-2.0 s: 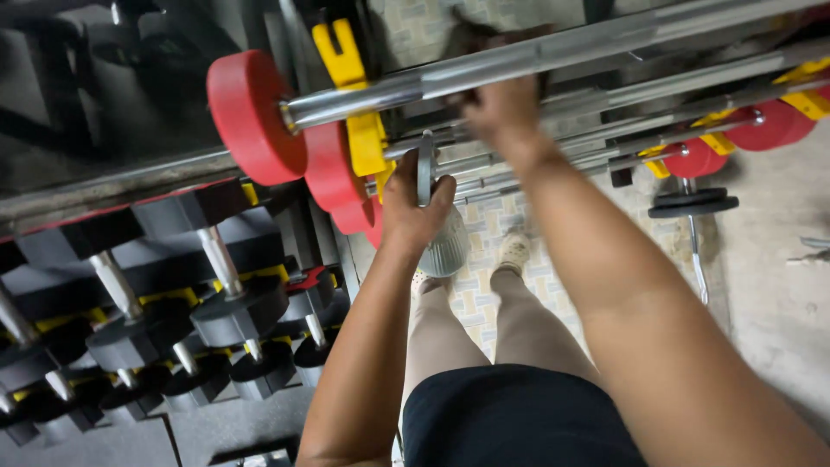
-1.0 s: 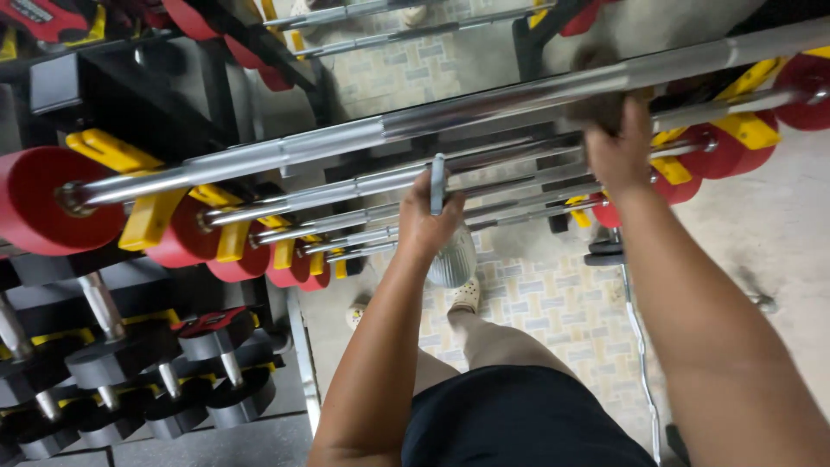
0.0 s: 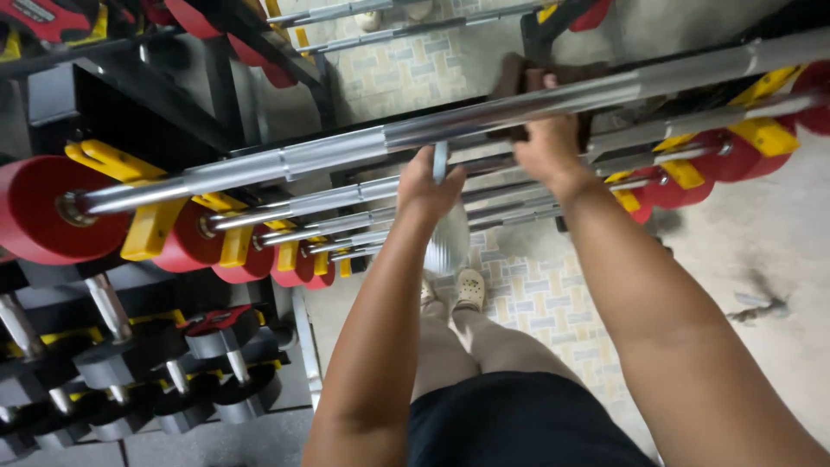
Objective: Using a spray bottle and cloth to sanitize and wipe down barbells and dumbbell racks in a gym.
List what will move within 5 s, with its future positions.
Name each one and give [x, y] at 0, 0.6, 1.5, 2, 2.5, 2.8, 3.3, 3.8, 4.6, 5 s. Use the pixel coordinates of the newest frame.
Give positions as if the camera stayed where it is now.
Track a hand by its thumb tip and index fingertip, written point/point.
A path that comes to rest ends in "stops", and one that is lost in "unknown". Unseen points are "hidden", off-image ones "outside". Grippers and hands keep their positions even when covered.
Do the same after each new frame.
pale ribbed spray bottle: [445, 227] [382, 238] [534, 207] [552, 203] [547, 226] [477, 247] [434, 281] [473, 252] [519, 227] [523, 227]
dark brown cloth: [545, 93] [426, 114] [634, 74] [561, 79] [629, 66] [507, 128] [419, 167] [595, 109] [594, 124] [615, 119]
left hand: [462, 168]/[443, 155] [398, 179]/[385, 164] [564, 153]/[552, 145] [581, 142]/[574, 130] [571, 170]/[553, 153] [486, 196]/[467, 186] [431, 231]/[413, 220] [494, 205]/[478, 189] [538, 176]/[519, 157] [536, 174]/[516, 159]
right hand: [517, 137]/[516, 93] [431, 152]/[413, 113] [622, 111]/[630, 61] [557, 125]/[553, 70] [602, 109]/[612, 61] [525, 160]/[515, 122] [414, 198]/[390, 166] [600, 137]/[601, 102] [558, 158]/[567, 125] [600, 160]/[603, 111]

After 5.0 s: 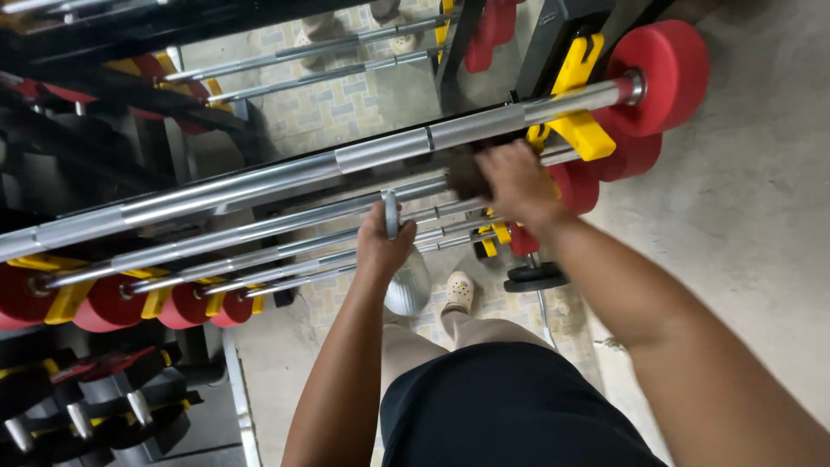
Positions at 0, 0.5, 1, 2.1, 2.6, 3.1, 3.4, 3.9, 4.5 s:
pale ribbed spray bottle: [405, 270] [422, 277] [433, 277] [392, 277] [346, 290] [303, 262] [361, 233] [328, 203] [347, 204]
dark brown cloth: [482, 171] [467, 181] [460, 183] [425, 181] [420, 176] [371, 174] [482, 152] [392, 105] [364, 71]
left hand: [412, 223]/[396, 209] [432, 232]/[415, 217] [444, 233]/[427, 221] [398, 232]/[380, 216] [349, 245]/[337, 232] [312, 218]/[299, 200] [383, 192]/[379, 168] [332, 144]/[320, 121] [338, 144]/[320, 128]
right hand: [475, 206]/[472, 164] [450, 203]/[459, 166] [437, 195]/[461, 167] [402, 197]/[412, 175] [380, 214]/[399, 176] [379, 197]/[379, 190] [472, 169]/[485, 149] [359, 133]/[361, 84] [370, 118]/[335, 90]

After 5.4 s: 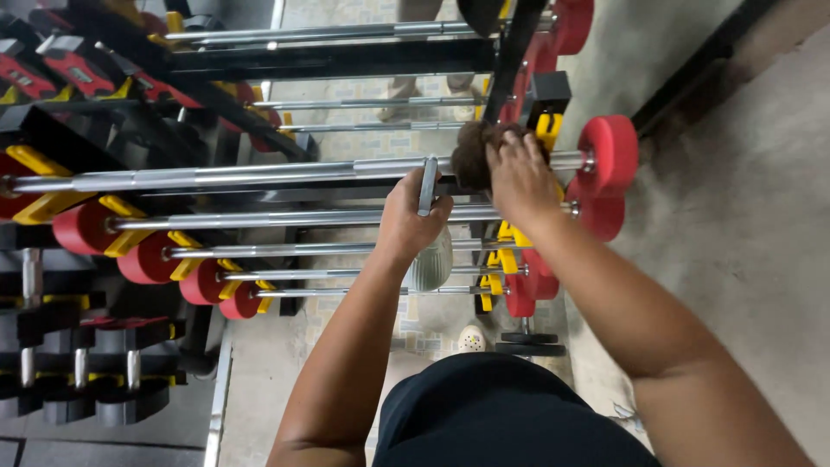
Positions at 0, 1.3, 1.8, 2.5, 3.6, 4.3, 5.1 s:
pale ribbed spray bottle: [431, 244] [501, 209] [482, 202] [527, 200] [546, 249] [569, 238] [533, 235]
dark brown cloth: [490, 154] [555, 82] [561, 65] [695, 114] [610, 217] [640, 151] [608, 137]
left hand: [446, 199]/[434, 177] [537, 164]/[535, 144] [517, 162]/[517, 147] [579, 168]/[583, 148] [587, 204]/[581, 189] [613, 183]/[596, 173] [573, 188]/[570, 171]
right hand: [499, 175]/[490, 141] [524, 100]/[559, 65] [551, 84]/[571, 74] [680, 144]/[707, 113] [604, 243]/[612, 222] [617, 169]/[639, 147] [576, 175]/[598, 149]

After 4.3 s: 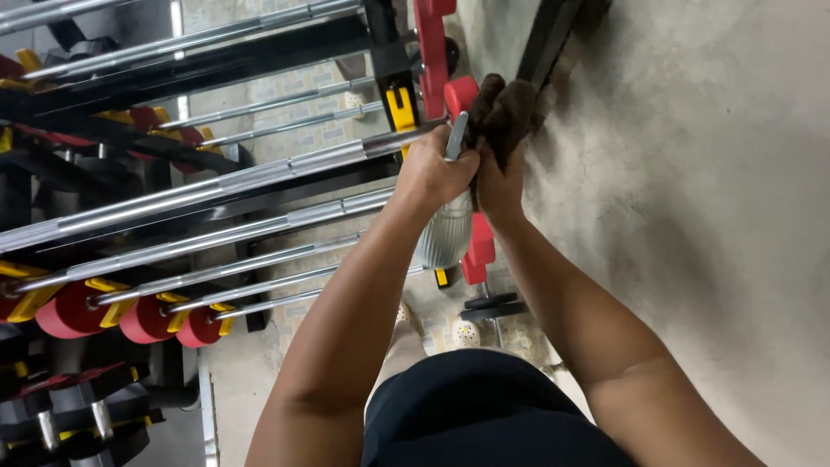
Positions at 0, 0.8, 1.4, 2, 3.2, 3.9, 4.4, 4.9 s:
pale ribbed spray bottle: [445, 215] [403, 221] [404, 226] [412, 229] [424, 243] [407, 270] [412, 310] [412, 294]
dark brown cloth: [501, 117] [461, 109] [480, 130] [486, 96] [492, 170] [449, 207] [471, 224] [494, 238]
left hand: [469, 154]/[456, 147] [427, 167]/[425, 151] [431, 172]/[424, 157] [442, 176]/[436, 167] [449, 192]/[447, 176] [418, 222]/[414, 205] [428, 266]/[421, 248] [434, 253]/[431, 237]
right hand: [483, 138]/[501, 113] [444, 152]/[455, 123] [463, 175]/[468, 156] [465, 145]/[482, 110] [472, 200]/[478, 174] [447, 237]/[446, 215] [441, 227]/[437, 202] [448, 226]/[445, 196]

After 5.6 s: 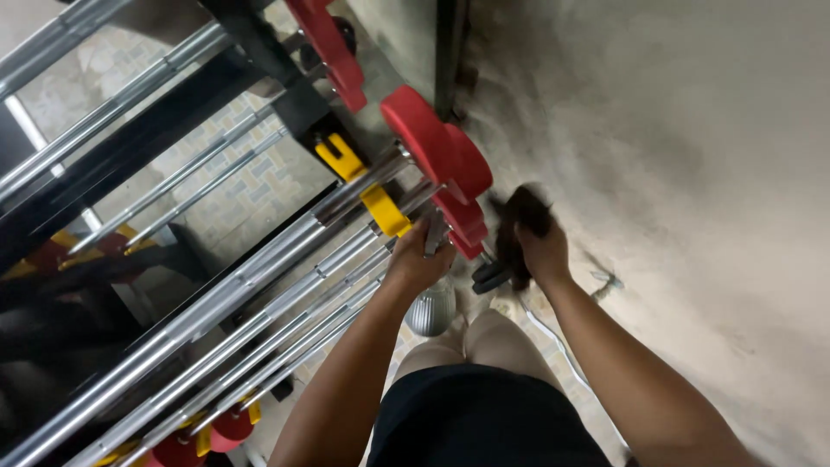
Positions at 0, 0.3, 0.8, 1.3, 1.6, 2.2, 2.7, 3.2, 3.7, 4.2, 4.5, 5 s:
pale ribbed spray bottle: [431, 293] [442, 287] [464, 281] [471, 284] [476, 283] [474, 294] [472, 298] [480, 294] [471, 309] [479, 305] [475, 301] [481, 324]
dark brown cloth: [521, 231] [473, 169] [451, 148] [437, 159] [476, 198] [451, 188] [422, 165] [483, 226] [451, 154] [496, 198] [416, 159] [470, 218]
left hand: [450, 243]/[448, 224] [452, 243]/[447, 215] [464, 240]/[452, 209] [474, 244]/[451, 212] [475, 244]/[437, 203] [474, 256]/[432, 209] [474, 255]/[428, 207] [476, 241]/[463, 238] [462, 258]/[447, 247] [474, 254]/[453, 240] [468, 252]/[442, 227] [473, 273]/[457, 257]
right hand: [513, 235]/[518, 220] [457, 220]/[458, 195] [452, 173]/[454, 150] [437, 156]/[443, 138] [481, 189]/[468, 188] [447, 175]/[436, 178] [426, 165]/[419, 161] [492, 205]/[477, 205] [422, 205]/[423, 191] [491, 213]/[493, 193] [416, 192]/[416, 164] [487, 185]/[467, 187]

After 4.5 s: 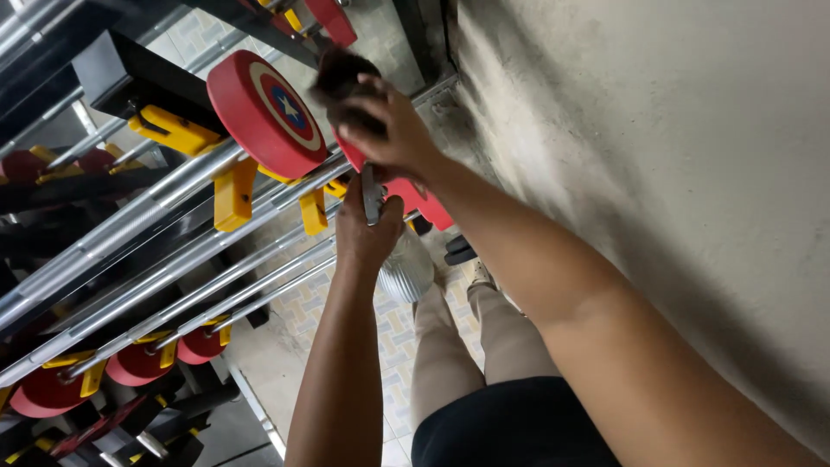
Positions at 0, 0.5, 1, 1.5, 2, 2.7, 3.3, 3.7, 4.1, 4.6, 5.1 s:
pale ribbed spray bottle: [399, 254] [406, 279] [420, 273] [421, 281] [416, 286] [403, 287] [413, 283] [404, 289] [400, 292] [393, 296] [392, 297]
dark brown cloth: [350, 93] [422, 167] [442, 121] [449, 124] [431, 155] [412, 184] [469, 206] [382, 147] [433, 220] [411, 181] [415, 162]
left hand: [394, 202]/[373, 173] [402, 224]/[391, 206] [420, 222]/[409, 199] [423, 231]/[412, 212] [418, 241]/[408, 221] [402, 248]/[396, 229] [411, 244]/[406, 229] [401, 251]/[392, 223] [397, 251]/[388, 234] [386, 257]/[378, 241] [383, 255]/[372, 241]
right hand: [349, 132]/[351, 100] [442, 131]/[420, 132] [466, 101]/[465, 80] [440, 166]/[450, 131] [423, 180]/[409, 154] [395, 206]/[400, 196] [453, 220]/[460, 203] [377, 152]/[375, 152] [434, 206]/[426, 209] [386, 201]/[375, 183] [369, 185]/[369, 170]

